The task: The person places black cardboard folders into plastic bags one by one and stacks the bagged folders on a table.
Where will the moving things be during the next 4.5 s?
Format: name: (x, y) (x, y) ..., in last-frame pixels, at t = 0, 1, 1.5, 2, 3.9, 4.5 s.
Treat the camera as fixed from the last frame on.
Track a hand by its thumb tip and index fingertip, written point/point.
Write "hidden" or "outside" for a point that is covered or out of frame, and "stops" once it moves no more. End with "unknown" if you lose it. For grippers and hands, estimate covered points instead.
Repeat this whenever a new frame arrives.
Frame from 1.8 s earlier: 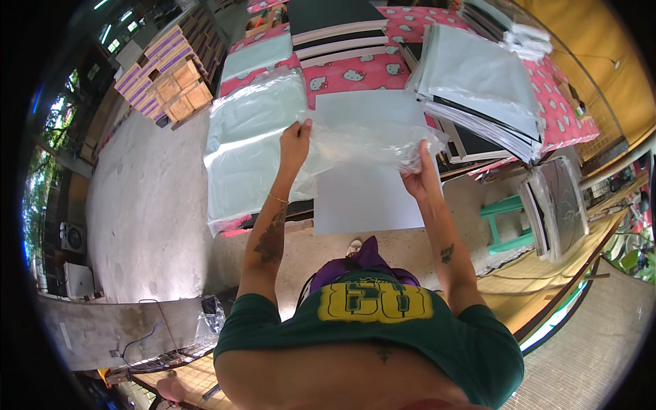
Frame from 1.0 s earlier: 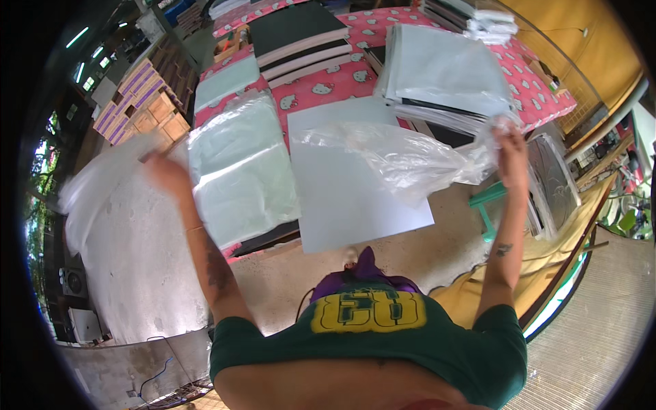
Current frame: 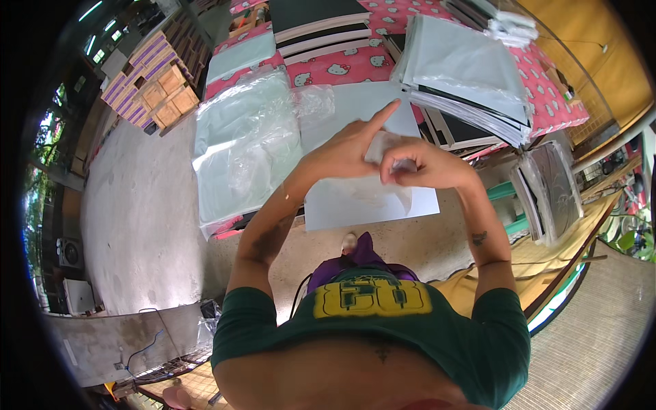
clear plastic bag: (374, 176) (363, 185) (395, 197) (359, 231) (459, 58) (459, 63)
black and white cardboard folder: (364, 154) (364, 154) (364, 154) (364, 154) (459, 58) (459, 63)
left hand: (372, 140)/(381, 110) (294, 170)/(306, 171) (295, 206)/(299, 210) (285, 232)/(285, 214) (390, 72)/(394, 75) (260, 157)/(253, 153)
right hand: (400, 191)/(382, 174) (444, 202)/(437, 204) (481, 164)/(463, 168) (430, 237)/(427, 224) (514, 114)/(514, 109) (360, 149)/(362, 132)

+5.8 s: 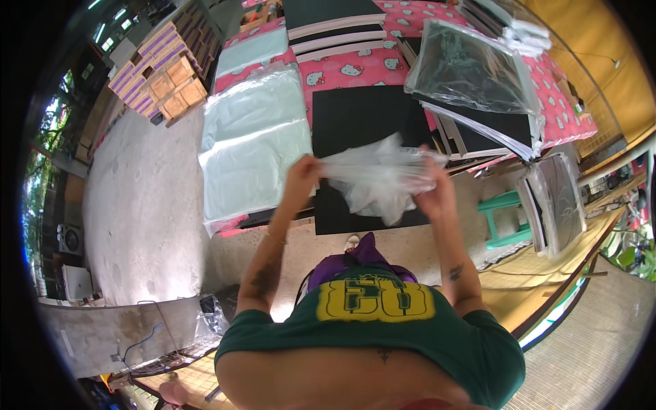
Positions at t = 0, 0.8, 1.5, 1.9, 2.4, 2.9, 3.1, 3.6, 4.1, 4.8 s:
clear plastic bag: (379, 176) (356, 184) (369, 218) (364, 251) (383, 238) (404, 115) (363, 37) (341, 42) (348, 47) (369, 46)
black and white cardboard folder: (371, 149) (371, 149) (371, 149) (371, 149) (385, 164) (392, 124) (361, 66) (343, 57) (349, 56) (363, 54)
left hand: (310, 170)/(311, 168) (282, 182)/(295, 166) (293, 190)/(309, 184) (287, 236)/(291, 223) (318, 244)/(310, 220) (202, 144)/(215, 119) (234, 88)/(238, 74) (256, 99)/(264, 98) (269, 102)/(275, 108) (242, 33)/(241, 27)
right hand: (435, 159)/(420, 147) (470, 180)/(465, 178) (470, 202)/(454, 203) (440, 261)/(434, 250) (452, 231)/(454, 210) (537, 106)/(523, 76) (489, 63)/(481, 52) (459, 81)/(445, 84) (454, 58)/(439, 60) (506, 10)/(493, 2)

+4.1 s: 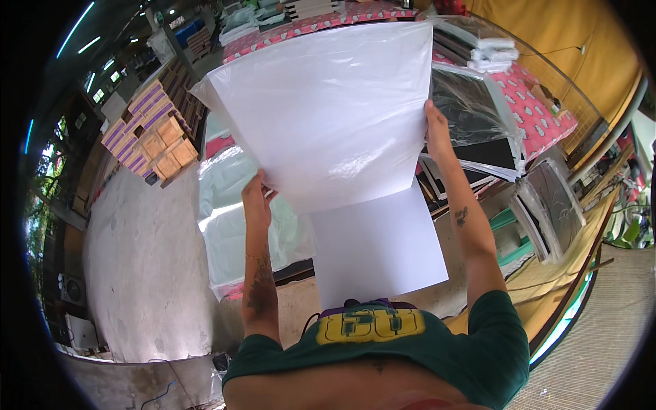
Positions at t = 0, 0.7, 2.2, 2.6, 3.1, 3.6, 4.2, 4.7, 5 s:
clear plastic bag: (328, 115) (339, 123) (458, 113) (452, 112) (458, 111) stops
clear plastic bag: hidden hidden (260, 211) (253, 207) (253, 218) (322, 218) (375, 219) (359, 258) (390, 254)
black and white cardboard folder: (330, 121) (340, 123) (459, 114) (452, 112) (458, 111) stops
left hand: (260, 172)/(267, 177) (228, 111)/(226, 104) (389, 144)/(391, 146) (283, 253)/(280, 252) (298, 220)/(299, 220) (175, 233)/(178, 238) (333, 214)/(335, 216) (274, 228)/(258, 215) (352, 240)/(362, 225)
right hand: (428, 103)/(415, 107) (471, 46)/(457, 40) (516, 159)/(523, 161) (443, 152)/(448, 139) (304, 238)/(298, 235) (472, 163)/(463, 163) (393, 218)/(387, 212) (447, 247)/(433, 236) (441, 225)/(443, 218)

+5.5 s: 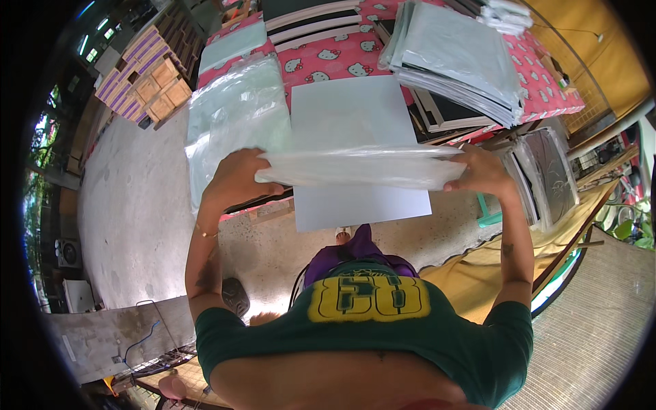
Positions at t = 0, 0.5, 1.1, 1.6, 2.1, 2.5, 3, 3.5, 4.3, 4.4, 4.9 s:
clear plastic bag: (359, 167) (360, 157) (378, 173) (358, 204) (369, 222) (386, 143) (353, 19) (344, 33) outside outside (490, 9)
black and white cardboard folder: (357, 152) (357, 152) (357, 152) (357, 152) (361, 148) (369, 149) (352, 45) (342, 45) (391, 3) outside (455, 25)
left hand: (278, 179)/(269, 163) (225, 111)/(259, 121) (260, 146)/(285, 138) (277, 189)/(289, 185) (300, 229)/(294, 216) (184, 154)/(193, 122) (252, 73)/(256, 68) (294, 110)/(290, 99) (303, 15)/outside outside (486, 62)/(505, 58)
right hand: (454, 181)/(455, 161) (467, 130)/(451, 129) (453, 138)/(433, 132) (444, 207)/(433, 207) (430, 218)/(434, 203) (517, 127)/(487, 100) (453, 68)/(448, 61) (411, 114)/(418, 107) (459, 65)/(455, 62) (459, 55)/(454, 54) (539, 64)/(530, 64)

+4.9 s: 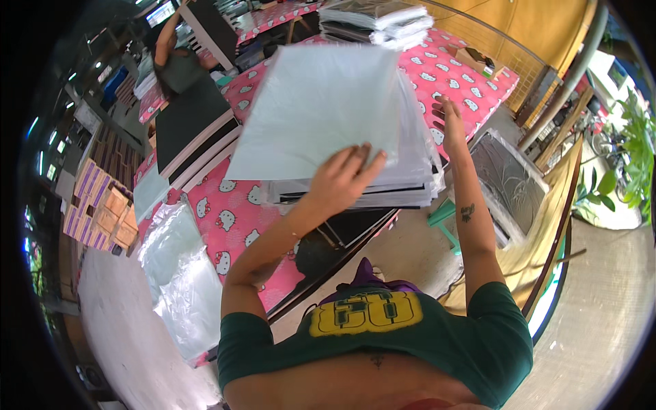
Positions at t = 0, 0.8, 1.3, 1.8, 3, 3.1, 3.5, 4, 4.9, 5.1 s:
clear plastic bag: (323, 108) (349, 137) (338, 140) (338, 142) (337, 122) (338, 120) (236, 80) (343, 126) (390, 139) (390, 139)
black and white cardboard folder: (318, 115) (347, 139) (340, 145) (339, 148) (340, 129) (341, 128) (236, 88) (351, 143) (399, 139) (399, 139)
bundle of bagged folders: (395, 159) (357, 148) (353, 149) (353, 149) (355, 130) (356, 129) (439, 123) (507, 127) (423, 32) (370, 46)
left hand: (362, 166)/(382, 151) (283, 126)/(277, 134) (274, 131)/(270, 142) (273, 131)/(272, 138) (243, 112)/(240, 116) (236, 112)/(232, 117) (179, 28)/(170, 22) (394, 86)/(387, 83) outside (300, 68)/(284, 61)
right hand: (446, 97)/(436, 98) (410, 90)/(400, 102) (403, 90)/(406, 100) (393, 95)/(405, 96) (410, 86)/(400, 90) (417, 87)/(407, 92) (506, 89)/(497, 91) (569, 116)/(554, 113) (510, 27)/(509, 18) (454, 42)/(453, 36)

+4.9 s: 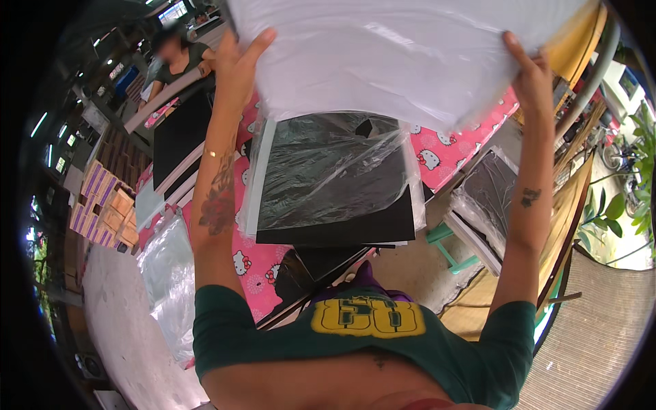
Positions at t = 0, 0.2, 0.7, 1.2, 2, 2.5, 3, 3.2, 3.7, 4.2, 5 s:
black and white cardboard folder: (334, 182) (334, 182) (334, 182) (334, 182) (334, 182) (334, 182) (334, 182) (334, 182) (334, 182) (328, 215) hidden
bundle of bagged folders: (384, 56) (335, 72) (310, 83) (309, 89) (354, 64) (366, 66) (334, 91) (330, 140) (334, 156) (327, 150) (191, 219)
left hand: (273, 31)/(263, 14) (262, 103)/(250, 93) (219, 122)/(225, 127) (221, 131)/(220, 132) (280, 99)/(267, 91) (338, 107)/(320, 91) (248, 78)/(237, 63) (252, 135)/(242, 122) (272, 128)/(264, 142) (273, 123)/(279, 130) (105, 221)/(93, 208)
right hand: (507, 39)/(508, 26) (436, 61)/(438, 52) (421, 62)/(409, 64) (431, 67)/(418, 67) (406, 46)/(411, 41) (405, 95)/(409, 85) (414, 63)/(434, 48) (395, 110)/(413, 101) (399, 102)/(398, 116) (385, 94)/(392, 83) (226, 85)/(248, 7)

